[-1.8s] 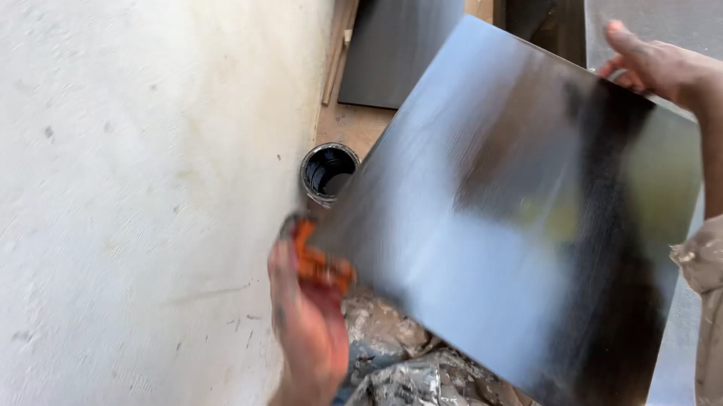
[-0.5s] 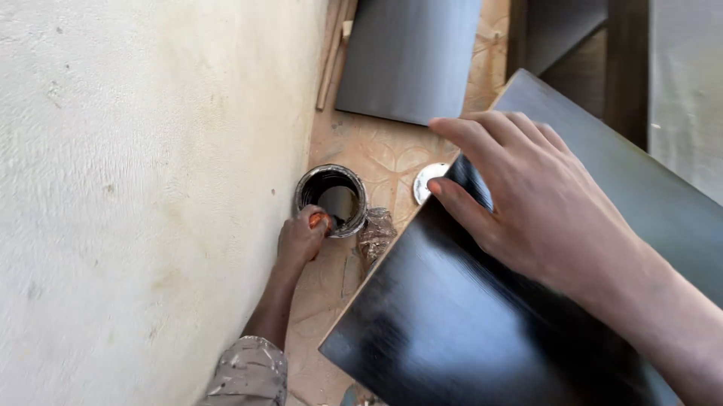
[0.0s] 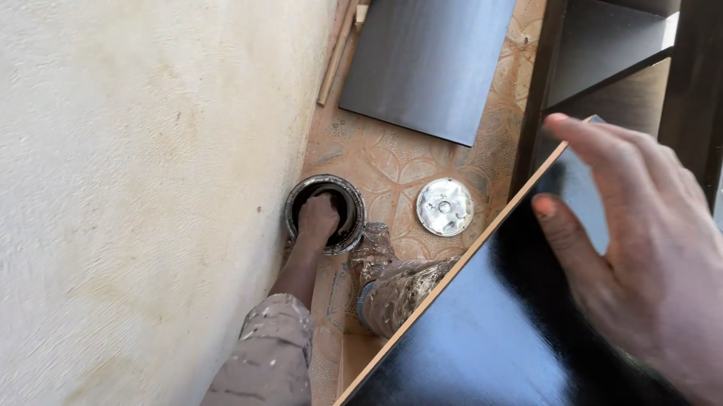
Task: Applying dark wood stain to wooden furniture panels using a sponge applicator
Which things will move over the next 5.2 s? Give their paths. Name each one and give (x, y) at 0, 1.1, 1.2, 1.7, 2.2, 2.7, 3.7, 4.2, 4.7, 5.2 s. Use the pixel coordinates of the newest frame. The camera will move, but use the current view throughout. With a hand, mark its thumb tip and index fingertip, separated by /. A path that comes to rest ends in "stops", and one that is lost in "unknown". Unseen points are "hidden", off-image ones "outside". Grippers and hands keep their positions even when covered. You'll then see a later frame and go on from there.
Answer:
dark stained square wooden panel: (565, 350) (577, 349) (576, 349) outside outside outside outside outside outside outside
orange cloth-wrapped sponge applicator: hidden (516, 156) (448, 224) outside (361, 399) (366, 391) (466, 371) (617, 67) outside outside
left hand: (327, 211)/(329, 209) (533, 134)/(553, 128) (472, 211)/(486, 211) outside (377, 392)/(387, 376) (380, 380)/(394, 367) (457, 366)/(478, 385) (642, 75)/(652, 54) outside/(421, 390) outside
right hand: (541, 203)/(558, 121) (711, 76)/(633, 142) (710, 78)/(636, 141) (577, 364)/(640, 282) outside outside outside outside outside (614, 304)/(660, 201)

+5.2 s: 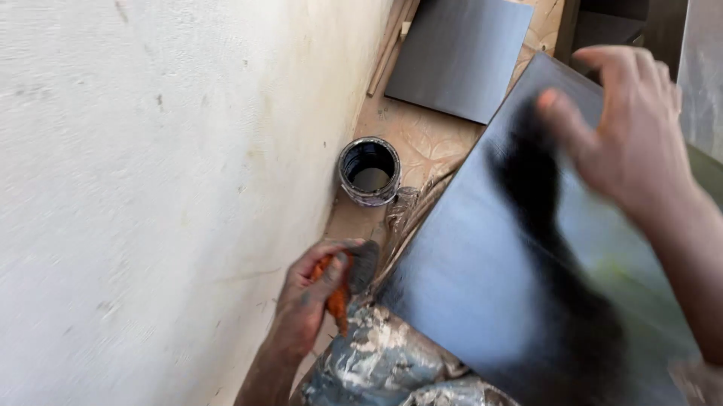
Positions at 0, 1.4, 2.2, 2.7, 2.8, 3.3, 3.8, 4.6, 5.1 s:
dark stained square wooden panel: (576, 265) (586, 249) (604, 287) (606, 295) (616, 297) (628, 264) (621, 263) (609, 194) (594, 166)
orange cloth-wrapped sponge applicator: (346, 274) (475, 87) (347, 372) (386, 402) (395, 383) (453, 122) (534, 69) (376, 181) (403, 167)
left hand: (344, 261)/(356, 247) (484, 92)/(487, 66) (354, 379)/(371, 361) (381, 359)/(412, 329) (386, 340)/(420, 336) (454, 86)/(461, 116) (561, 34)/(531, 59) (377, 182)/(376, 170) (378, 169)/(373, 177)
right hand: (545, 97)/(581, 59) (586, 38)/(567, 86) (644, 103)/(661, 107) outside outside outside outside (472, 230)/(519, 143) (476, 224)/(536, 153)

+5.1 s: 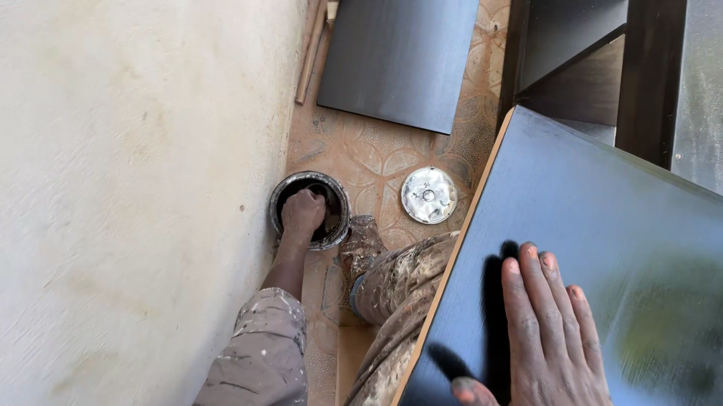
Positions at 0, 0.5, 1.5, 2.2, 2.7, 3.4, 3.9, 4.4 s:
dark stained square wooden panel: (599, 310) (632, 372) (627, 357) outside outside outside outside outside
orange cloth-wrapped sponge applicator: (344, 219) (396, 220) (490, 168) (410, 272) outside outside (440, 332) (576, 38)
left hand: (318, 197)/(314, 204) (390, 211)/(390, 205) (497, 152)/(518, 143) (420, 264)/(426, 246) outside outside (454, 325)/(461, 335) (594, 33)/(607, 32)
right hand: (445, 388)/(513, 265) (498, 356)/(565, 241) (614, 52)/(582, 124) outside outside outside outside outside

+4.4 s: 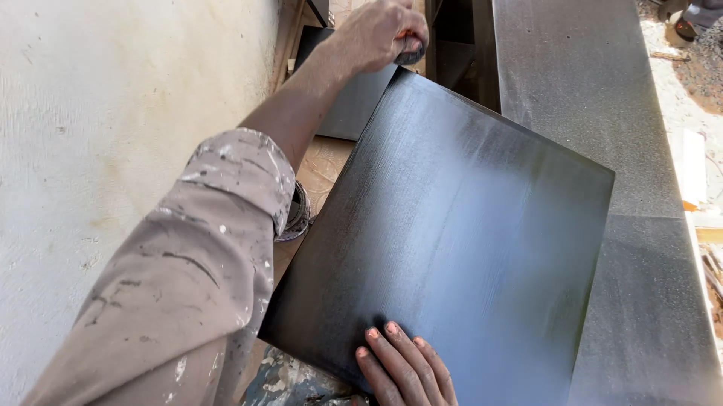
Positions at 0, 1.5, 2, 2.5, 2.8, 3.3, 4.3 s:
dark stained square wooden panel: (452, 259) hidden hidden (448, 230) (434, 233) (446, 232) (466, 258)
orange cloth-wrapped sponge applicator: (409, 47) (284, 280) (308, 233) (333, 160) (232, 336) (390, 98) (254, 323)
left hand: (416, 43)/(425, 43) (296, 274)/(301, 269) (319, 237)/(320, 227) (339, 159)/(348, 149) (236, 350)/(255, 339) (400, 96)/(400, 100) (225, 319)/(245, 294)

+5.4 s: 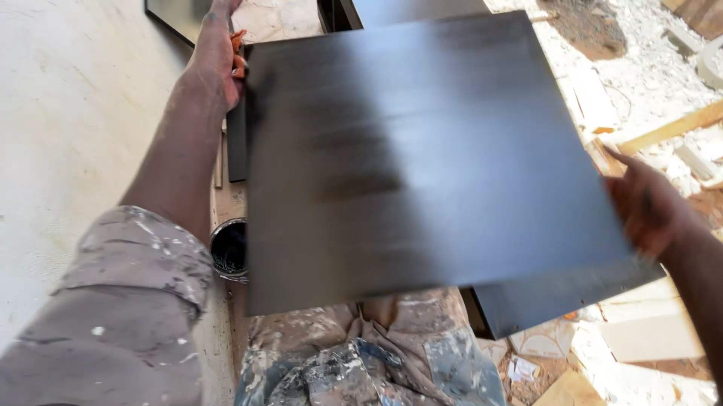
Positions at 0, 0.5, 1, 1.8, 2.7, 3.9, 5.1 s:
dark stained square wooden panel: (418, 164) (360, 269) (333, 231) (309, 194) (355, 253) (351, 247) (341, 260)
orange cloth-wrapped sponge applicator: (238, 54) (253, 140) (206, 213) hidden (196, 214) hidden (253, 134)
left hand: outside/(247, 25) (258, 105)/(266, 121) (202, 189)/(198, 196) (252, 249)/(253, 249) (182, 193)/(193, 167) (460, 171)/(466, 160) (262, 130)/(260, 125)
right hand: (609, 147)/(584, 186) (531, 272)/(493, 300) (341, 230)/(345, 176) (292, 227)/(310, 164) (443, 232)/(481, 198) (534, 201)/(481, 201) (496, 211)/(481, 210)

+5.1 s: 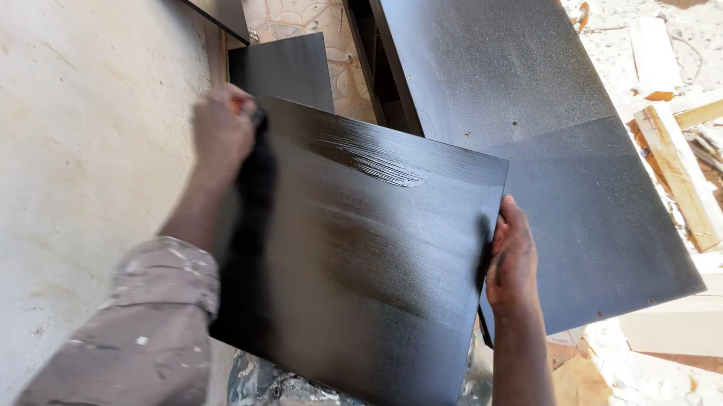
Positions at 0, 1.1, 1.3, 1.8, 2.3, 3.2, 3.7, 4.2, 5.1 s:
dark stained square wooden panel: (345, 248) (351, 239) (350, 239) (344, 240) (332, 233) (295, 193) hidden hidden (350, 252)
orange cloth-wrapped sponge applicator: (249, 111) hidden hidden (273, 148) (259, 194) (244, 243) (249, 232) (255, 222) (337, 226)
left hand: (259, 105)/(256, 100) (380, 192)/(387, 190) (526, 230)/(528, 224) (277, 144)/(278, 146) (497, 170)/(505, 161) (243, 237)/(242, 235) (267, 208)/(271, 212) (244, 209)/(257, 215) (320, 221)/(333, 221)
right hand: (518, 206)/(501, 199) (568, 237)/(500, 223) (565, 245)/(523, 238) (563, 243)/(499, 223) (575, 251)/(524, 239) (232, 299)/(217, 236) unknown

